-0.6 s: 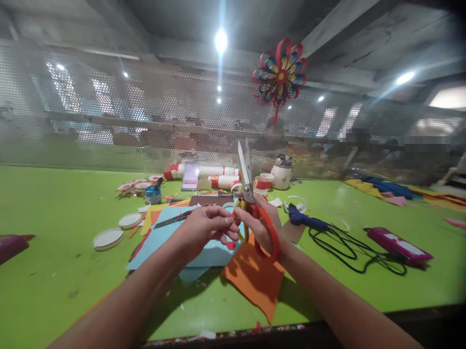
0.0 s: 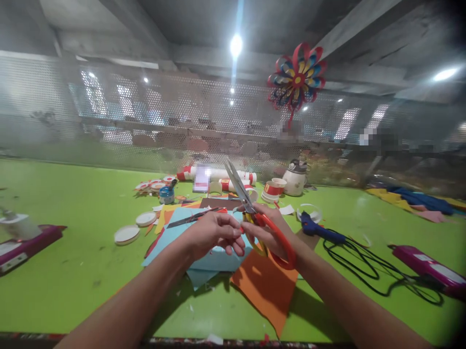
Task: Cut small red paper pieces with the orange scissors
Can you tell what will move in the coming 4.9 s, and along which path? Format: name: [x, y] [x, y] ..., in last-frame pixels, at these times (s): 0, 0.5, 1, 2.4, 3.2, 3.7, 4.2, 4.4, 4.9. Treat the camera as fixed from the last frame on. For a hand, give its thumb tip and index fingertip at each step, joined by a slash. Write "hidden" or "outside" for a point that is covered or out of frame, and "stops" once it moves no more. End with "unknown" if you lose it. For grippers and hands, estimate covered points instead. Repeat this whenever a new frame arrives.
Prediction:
large orange-handled scissors: [252, 212] [255, 207] [262, 206] [274, 206] [267, 212] [272, 210] [268, 233] [268, 236] [269, 237]
small red paper piece: [240, 227] [239, 224] [246, 222] [254, 226] [249, 222] [231, 205] [227, 196] stops
left hand: [245, 232]/[241, 233] [238, 216]/[243, 226] [248, 223]/[249, 228] [254, 234]/[253, 243] [253, 222]/[250, 234] [234, 204]/[232, 212] [227, 198]/[229, 206] [228, 201]/[230, 208] [230, 201]/[232, 210]
right hand: [240, 223]/[242, 219] [245, 219]/[242, 209] [248, 214]/[246, 203] [260, 219]/[256, 204] [252, 224]/[252, 211] [264, 220]/[265, 220] [258, 239]/[259, 243] [259, 244]/[259, 247] [259, 245]/[258, 247]

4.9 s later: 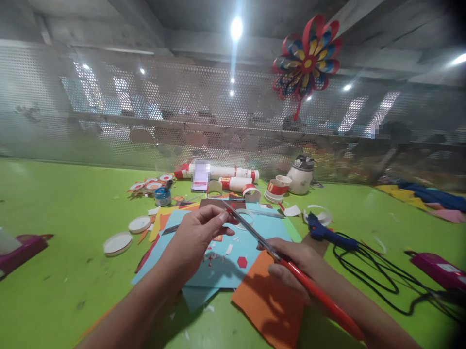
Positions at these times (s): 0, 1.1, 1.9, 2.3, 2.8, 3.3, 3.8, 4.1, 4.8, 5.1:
large orange-handled scissors: [277, 256] [276, 258] [278, 259] [279, 259] [283, 247] [289, 231] [283, 243] [288, 268] stops
small red paper piece: [229, 210] [230, 214] [231, 214] [231, 214] [229, 216] [220, 211] [224, 212] [234, 216] [239, 227] [241, 237]
left hand: [231, 213]/[233, 223] [232, 216]/[233, 223] [233, 218]/[233, 226] [234, 219]/[233, 226] [233, 217]/[232, 225] [222, 211]/[221, 212] [229, 215]/[228, 219] [236, 220]/[234, 227] [233, 228]/[240, 237] [241, 229]/[247, 240]
right hand: [266, 269]/[264, 266] [264, 265]/[263, 267] [265, 267]/[269, 274] [265, 265]/[276, 276] [271, 248]/[269, 248] [287, 235]/[289, 230] [282, 237]/[281, 228] [236, 212]/[237, 219] [240, 219]/[244, 228] [243, 229]/[245, 234]

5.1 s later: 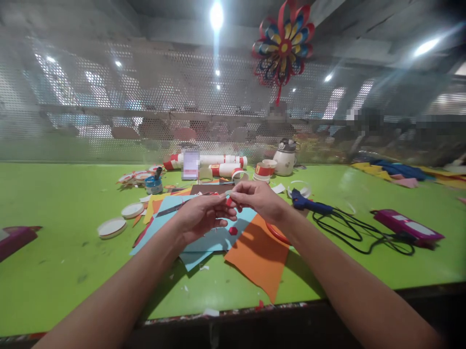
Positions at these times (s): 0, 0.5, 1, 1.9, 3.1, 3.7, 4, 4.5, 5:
large orange-handled scissors: [269, 225] [269, 225] [269, 225] [269, 225] [269, 225] [269, 225] [269, 225] [269, 225] [269, 211]
small red paper piece: [229, 203] [233, 197] [231, 202] [227, 202] [237, 193] [234, 195] [232, 195] [228, 201] [216, 188]
left hand: [228, 197]/[234, 205] [231, 198]/[236, 208] [228, 197]/[236, 209] [231, 201]/[232, 210] [217, 207]/[210, 215] [195, 202]/[191, 206] [215, 197]/[213, 204] [232, 207]/[229, 209] [217, 190]/[214, 191]
right hand: [230, 196]/[232, 201] [235, 189]/[235, 199] [231, 196]/[233, 200] [226, 195]/[224, 198] [234, 186]/[231, 185] [231, 193]/[229, 192] [228, 193]/[227, 195] [224, 196]/[225, 201] [263, 205]/[262, 201]

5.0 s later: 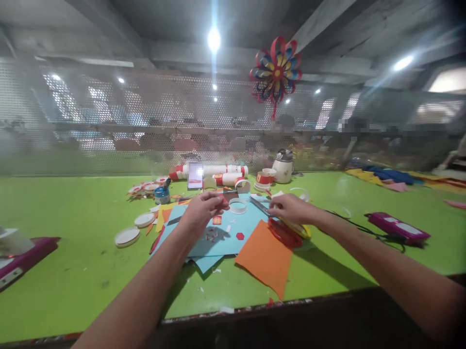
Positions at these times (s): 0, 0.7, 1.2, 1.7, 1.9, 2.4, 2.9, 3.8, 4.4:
large orange-handled scissors: [273, 217] [280, 215] [255, 209] [242, 223] [244, 222] [245, 225] stops
small red paper piece: [226, 197] [221, 197] [204, 186] stops
left hand: [227, 199]/[223, 199] [219, 197]/[218, 195] [203, 185]/[201, 183] [199, 186]/[201, 185] [202, 186]/[201, 187] [205, 185]/[202, 188] stops
right hand: [267, 212]/[265, 209] [280, 218]/[278, 214] [250, 220]/[250, 213] [237, 242]/[241, 234] [240, 239]/[243, 237] [242, 238]/[242, 238] [241, 236]/[243, 240] stops

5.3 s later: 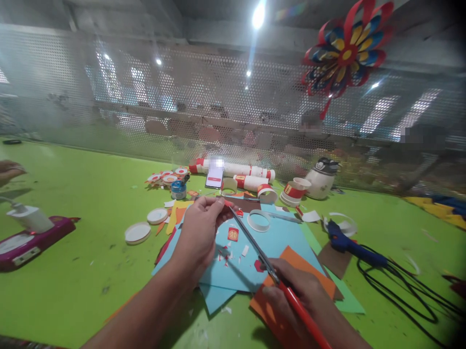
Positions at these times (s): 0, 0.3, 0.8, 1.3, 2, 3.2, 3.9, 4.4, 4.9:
large orange-handled scissors: [274, 275] [274, 277] [275, 273] [276, 272] [278, 275] [280, 293] [282, 273] [285, 250] [277, 263]
small red paper piece: [227, 204] [227, 203] [230, 199] [227, 202] [228, 205] [225, 203] [230, 204] [234, 206] [238, 212]
left hand: [228, 199]/[224, 203] [229, 199]/[226, 203] [230, 196]/[230, 201] [230, 198]/[226, 205] [231, 199]/[227, 208] [225, 198]/[222, 203] [232, 196]/[230, 205] [234, 199]/[231, 207] [241, 204]/[237, 214]
right hand: [264, 286]/[262, 285] [263, 285]/[262, 285] [264, 284]/[262, 285] [274, 281]/[261, 280] [277, 286]/[257, 275] [274, 301]/[261, 283] [281, 285]/[266, 271] [279, 263]/[275, 245] [284, 271]/[276, 261]

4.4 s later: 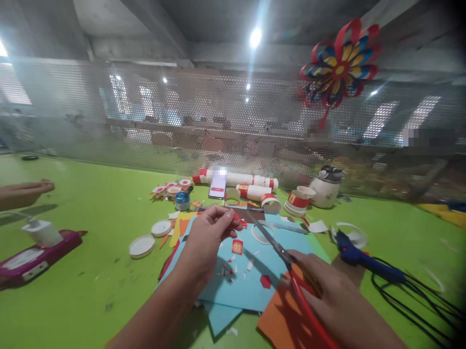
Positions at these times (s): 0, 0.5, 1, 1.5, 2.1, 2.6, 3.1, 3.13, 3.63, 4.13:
large orange-handled scissors: [290, 263] [283, 277] [295, 296] [295, 296] [295, 296] [295, 296] [295, 296] [295, 296] [288, 282] [289, 283]
small red paper piece: [236, 218] [240, 224] [253, 234] [263, 247] [262, 248] [264, 251] [261, 249] [260, 247] [252, 229] [246, 227]
left hand: [236, 211]/[233, 219] [243, 215]/[239, 225] [256, 227]/[253, 236] [265, 240]/[261, 248] [264, 240]/[259, 250] [266, 243]/[261, 252] [264, 239]/[258, 247] [264, 238]/[258, 246] [256, 226]/[252, 235] [248, 218]/[245, 224]
right hand: [285, 277]/[280, 258] [291, 286]/[282, 275] [275, 264]/[268, 261] [263, 258]/[260, 261] [263, 257]/[259, 263] [264, 260]/[264, 266] [268, 269]/[270, 278] [268, 268]/[276, 282] [319, 307]/[297, 286] [315, 317]/[291, 283]

